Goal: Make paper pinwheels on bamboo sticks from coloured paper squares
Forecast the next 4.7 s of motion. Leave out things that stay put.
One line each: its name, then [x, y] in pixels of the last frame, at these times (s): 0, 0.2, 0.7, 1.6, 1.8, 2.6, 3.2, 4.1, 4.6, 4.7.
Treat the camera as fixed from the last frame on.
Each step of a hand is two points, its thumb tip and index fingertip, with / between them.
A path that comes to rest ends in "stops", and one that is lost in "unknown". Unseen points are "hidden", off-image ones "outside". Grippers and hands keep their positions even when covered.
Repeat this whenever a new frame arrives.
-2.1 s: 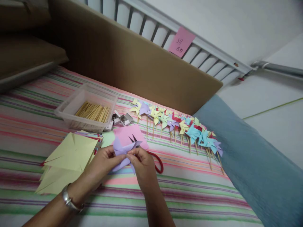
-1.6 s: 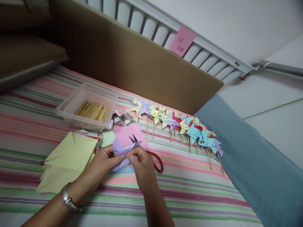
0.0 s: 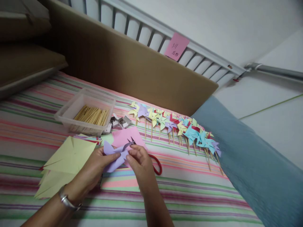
purple paper pinwheel: [117, 156] [119, 156] [119, 156] [121, 160] [121, 157] [64, 152] [69, 147] [126, 161] stops
left hand: [122, 153]/[122, 152] [124, 154]/[123, 152] [124, 154]/[122, 153] [124, 158]/[124, 156] [122, 155]/[122, 155] [61, 154]/[71, 147] [64, 146]/[78, 142] [123, 159]/[123, 161] [119, 156]/[122, 157] [118, 156]/[121, 156]
right hand: [127, 157]/[130, 148] [127, 155]/[125, 155] [128, 154]/[126, 154] [128, 154]/[128, 159] [135, 150]/[132, 153] [87, 117]/[83, 117] [83, 107]/[80, 107] [132, 153]/[131, 154] [130, 156]/[125, 155] [130, 158]/[124, 155]

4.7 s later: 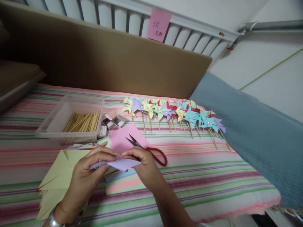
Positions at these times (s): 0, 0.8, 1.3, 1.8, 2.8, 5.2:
purple paper pinwheel: [120, 164] [119, 163] [119, 163] [120, 163] [121, 164] [173, 128]
bamboo stick: [120, 156] [119, 156] [119, 155] [119, 157] hidden [179, 155]
left hand: [113, 161]/[116, 161] [112, 160]/[115, 161] [112, 160]/[115, 161] [113, 161]/[116, 162] [112, 162]/[115, 165] [139, 184]/[135, 162]
right hand: [127, 159]/[119, 158] [130, 162]/[117, 156] [130, 162]/[117, 156] [129, 161]/[117, 158] [129, 163]/[115, 162] [180, 160]/[179, 163]

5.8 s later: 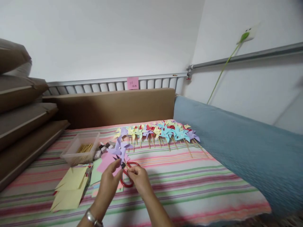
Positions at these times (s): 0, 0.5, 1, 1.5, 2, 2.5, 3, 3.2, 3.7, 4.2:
purple paper pinwheel: [120, 148] [130, 149] [125, 152] [120, 156] [120, 156] [122, 155] [123, 153] [120, 151] [117, 152] [116, 152]
bamboo stick: [126, 165] [137, 166] [134, 170] [129, 174] [129, 176] [132, 173] [131, 169] [128, 170] stops
left hand: [123, 168]/[121, 159] [120, 160]/[119, 151] [117, 160]/[112, 151] [120, 163]/[116, 160] [120, 161]/[117, 163] [113, 159]/[112, 152] [124, 164]/[122, 162] [122, 159]/[114, 152] [123, 155]/[118, 144] [123, 155]/[119, 145]
right hand: [127, 170]/[128, 174] [137, 173]/[138, 176] [135, 176]/[137, 179] [134, 181]/[133, 181] [131, 183]/[132, 185] [136, 179]/[136, 182] [133, 176]/[132, 179] [130, 176]/[129, 177] stops

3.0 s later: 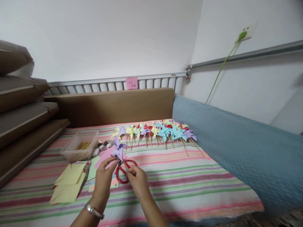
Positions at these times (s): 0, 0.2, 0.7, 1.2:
purple paper pinwheel: [118, 150] [116, 148] [112, 149] [112, 149]
left hand: [118, 160]/[117, 158] [116, 155]/[110, 149] [117, 151]/[114, 142] [118, 152]/[114, 143]

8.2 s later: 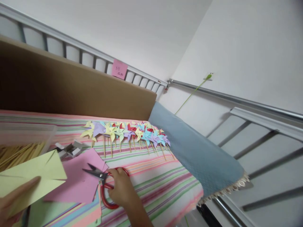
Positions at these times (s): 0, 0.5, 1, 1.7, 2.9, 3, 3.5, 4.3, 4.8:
red-handled scissors: [104, 177] [96, 185] outside outside [56, 226] [56, 226] [103, 183] [101, 172] [68, 217]
yellow paper square with diagonal slits: hidden [25, 184] outside [13, 196] [12, 196] [12, 196] [21, 197] [68, 191] [16, 188]
right hand: [113, 189]/[108, 171] [88, 198]/[86, 189] outside outside outside outside [89, 203]/[94, 187] [85, 186]/[94, 173] outside

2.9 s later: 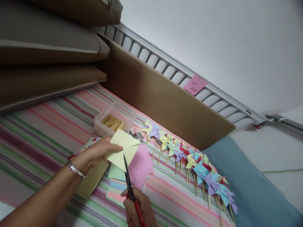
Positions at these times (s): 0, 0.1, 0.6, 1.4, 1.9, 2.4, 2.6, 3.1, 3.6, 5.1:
red-handled scissors: [130, 188] [130, 188] [163, 187] [165, 175] [135, 188] [134, 189] [133, 187] [133, 186] [132, 185] [155, 174]
yellow paper square with diagonal slits: [123, 149] [123, 149] [125, 153] [142, 171] [123, 146] [126, 150] [126, 150] [126, 151] [126, 151] [135, 157]
left hand: [125, 148]/[127, 145] [125, 148]/[126, 145] [127, 153]/[128, 150] [145, 170]/[147, 166] [126, 146]/[125, 143] [129, 150]/[127, 148] [129, 150]/[127, 149] [130, 151]/[129, 148] [129, 151]/[129, 147] [138, 159]/[138, 155]
right hand: [125, 198]/[121, 197] [125, 197]/[120, 197] [151, 194]/[152, 182] [153, 177]/[156, 171] [130, 197]/[128, 192] [127, 196]/[125, 194] [126, 195]/[125, 194] [126, 192]/[125, 193] [124, 193]/[124, 195] [146, 179]/[147, 172]

